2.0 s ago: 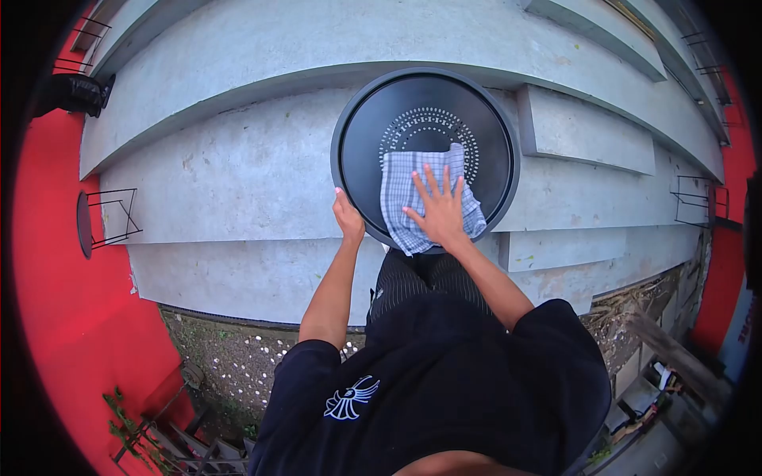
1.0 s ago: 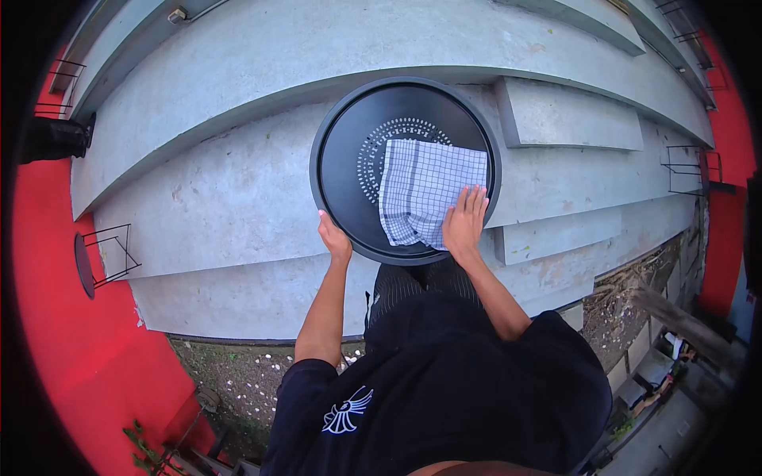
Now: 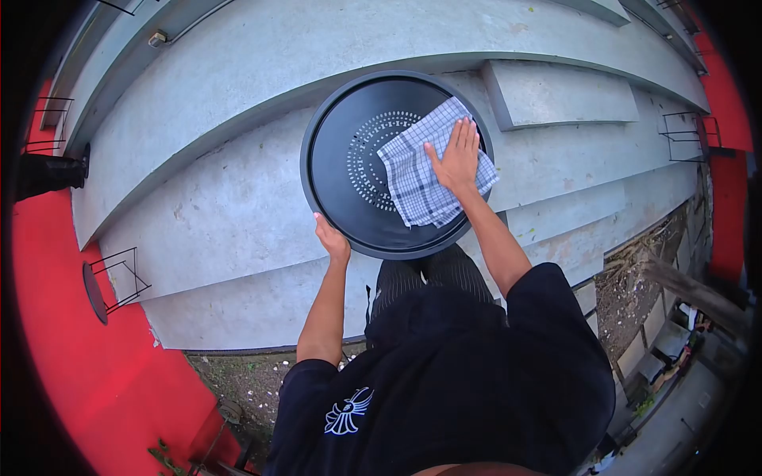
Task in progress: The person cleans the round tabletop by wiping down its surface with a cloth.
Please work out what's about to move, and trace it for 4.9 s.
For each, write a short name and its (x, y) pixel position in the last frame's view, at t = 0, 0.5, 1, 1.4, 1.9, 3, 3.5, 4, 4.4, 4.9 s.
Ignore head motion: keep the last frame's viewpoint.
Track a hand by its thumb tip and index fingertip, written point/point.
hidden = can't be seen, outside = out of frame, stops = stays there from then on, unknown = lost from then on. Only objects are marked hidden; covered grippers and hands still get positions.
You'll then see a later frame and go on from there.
blue and white checkered cloth: (436, 165) (436, 187) (446, 188) (401, 224) (394, 236) (269, 408) (213, 424) (183, 400) (156, 398) (150, 405)
left hand: (313, 214)/(332, 206) (315, 213)/(334, 204) (312, 214)/(332, 205) (322, 217)/(320, 223) (382, 268)/(375, 274) (251, 417)/(251, 411) (232, 441)/(231, 438) (192, 413)/(192, 412) (168, 407)/(169, 402) (154, 403)/(150, 402)
right hand: (428, 143)/(463, 120) (441, 182)/(469, 161) (446, 192)/(469, 166) (402, 235)/(395, 209) (415, 230)/(417, 201) (260, 395)/(265, 393) (198, 416)/(194, 408) (166, 392)/(167, 388) (143, 396)/(139, 388) (144, 404)/(147, 409)

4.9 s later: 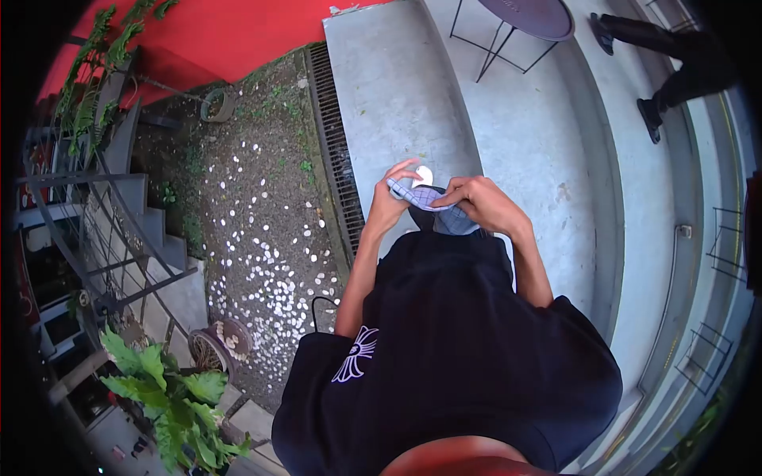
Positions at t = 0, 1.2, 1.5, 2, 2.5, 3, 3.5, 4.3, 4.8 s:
blue and white checkered cloth: (431, 202) outside outside outside (532, 2) outside (555, 7) outside outside
left hand: (418, 193)/(410, 165) outside outside outside outside outside outside stops
right hand: (459, 208)/(432, 199) outside outside outside outside/(557, 18) outside (557, 4)/(571, 8) outside outside

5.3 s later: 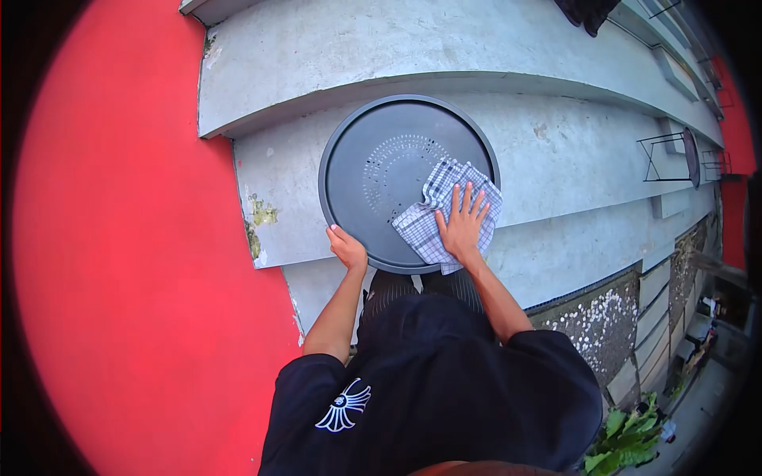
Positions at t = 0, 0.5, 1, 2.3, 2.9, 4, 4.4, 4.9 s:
blue and white checkered cloth: (448, 215) (390, 156) (384, 163) (370, 172) (447, 188) (380, 189) (442, 171) (427, 170)
left hand: (333, 224)/(340, 230) (330, 232)/(338, 236) (334, 228)/(341, 231) (337, 221)/(345, 226) (330, 223)/(337, 227) (347, 230)/(351, 227) (330, 224)/(340, 230) (328, 219)/(333, 226)
right hand: (437, 212)/(459, 186) (363, 156)/(369, 123) (363, 149)/(366, 121) (341, 167)/(347, 135) (438, 177)/(453, 151) (352, 190)/(350, 157) (430, 155)/(449, 132) (408, 148)/(438, 126)

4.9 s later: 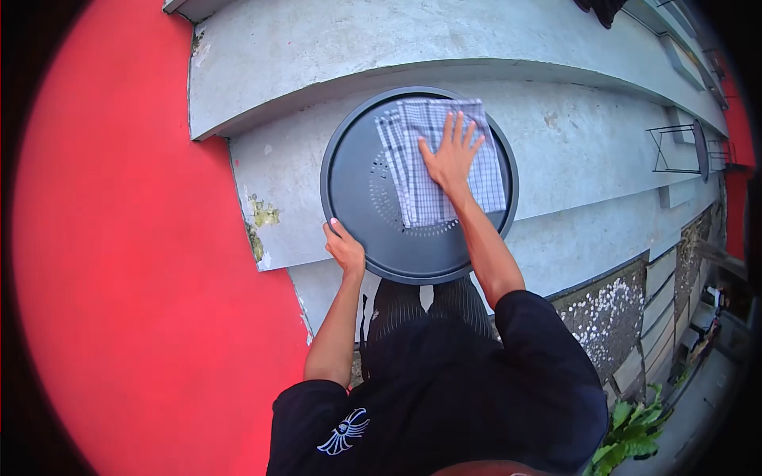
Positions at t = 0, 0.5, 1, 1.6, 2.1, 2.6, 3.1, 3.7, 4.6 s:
blue and white checkered cloth: (442, 162) (452, 189) (397, 170) (456, 184) (396, 175) (452, 178) (393, 169) (442, 187) (425, 155)
left hand: (333, 219)/(339, 226) (327, 207)/(335, 216) (341, 207)/(347, 217) (326, 205)/(334, 212) (337, 213)/(345, 219) (325, 207)/(334, 212) (338, 208)/(345, 215) (313, 198)/(324, 204) (321, 210)/(332, 214)
right hand: (420, 138)/(452, 113) (440, 175)/(463, 144) (365, 164)/(378, 124) (444, 165)/(474, 139) (367, 170)/(378, 129) (437, 157)/(469, 133) (358, 166)/(374, 123) (429, 169)/(463, 143) (394, 137)/(423, 104)

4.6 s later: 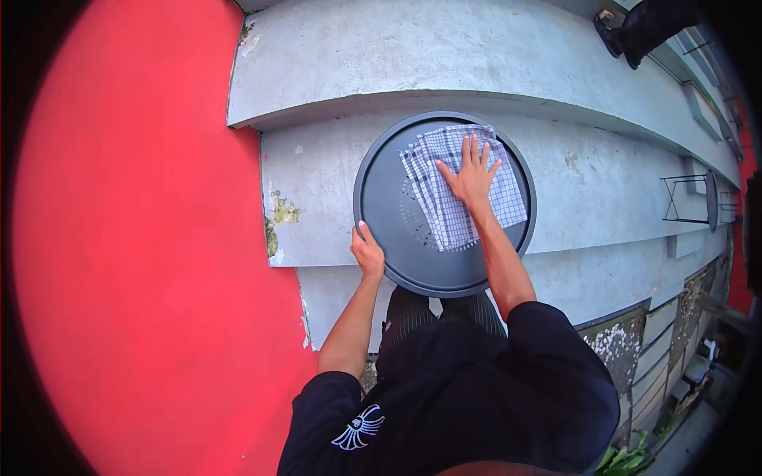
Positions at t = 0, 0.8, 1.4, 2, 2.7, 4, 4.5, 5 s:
blue and white checkered cloth: (463, 186) (438, 200) (427, 226) (425, 227) (428, 201) (483, 230) (468, 209) (489, 218)
right hand: (438, 164)/(468, 137) (409, 191)/(417, 159) (391, 229)/(396, 192) (386, 231)/(389, 191) (388, 197)/(405, 161) (476, 217)/(505, 191) (468, 204)/(493, 178) (487, 217)/(522, 195)

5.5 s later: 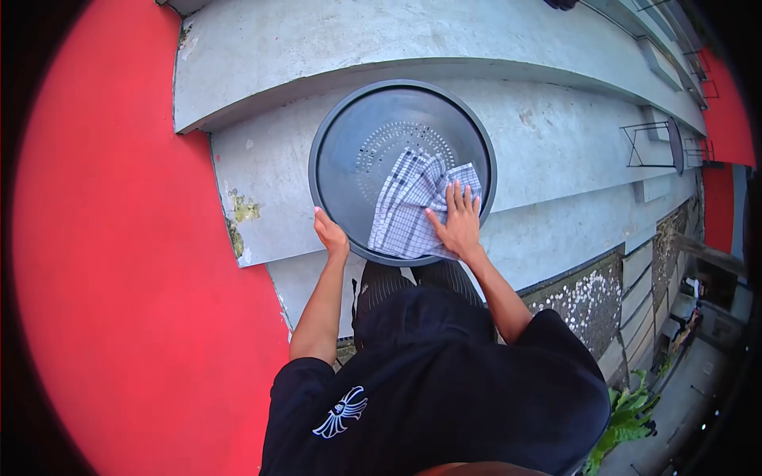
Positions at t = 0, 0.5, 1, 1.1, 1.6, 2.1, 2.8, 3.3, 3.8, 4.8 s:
blue and white checkered cloth: (423, 206) (365, 182) (365, 188) (367, 182) (391, 220) (373, 201) (387, 214) (378, 214) (368, 165) (380, 217)
right hand: (426, 213)/(452, 187) (327, 190)/(320, 164) (330, 204)/(318, 181) (334, 193)/(320, 171) (366, 245)/(349, 226) (346, 216)/(329, 196) (354, 231)/(342, 207) (351, 233)/(337, 213) (332, 167)/(329, 147) (352, 233)/(341, 211)

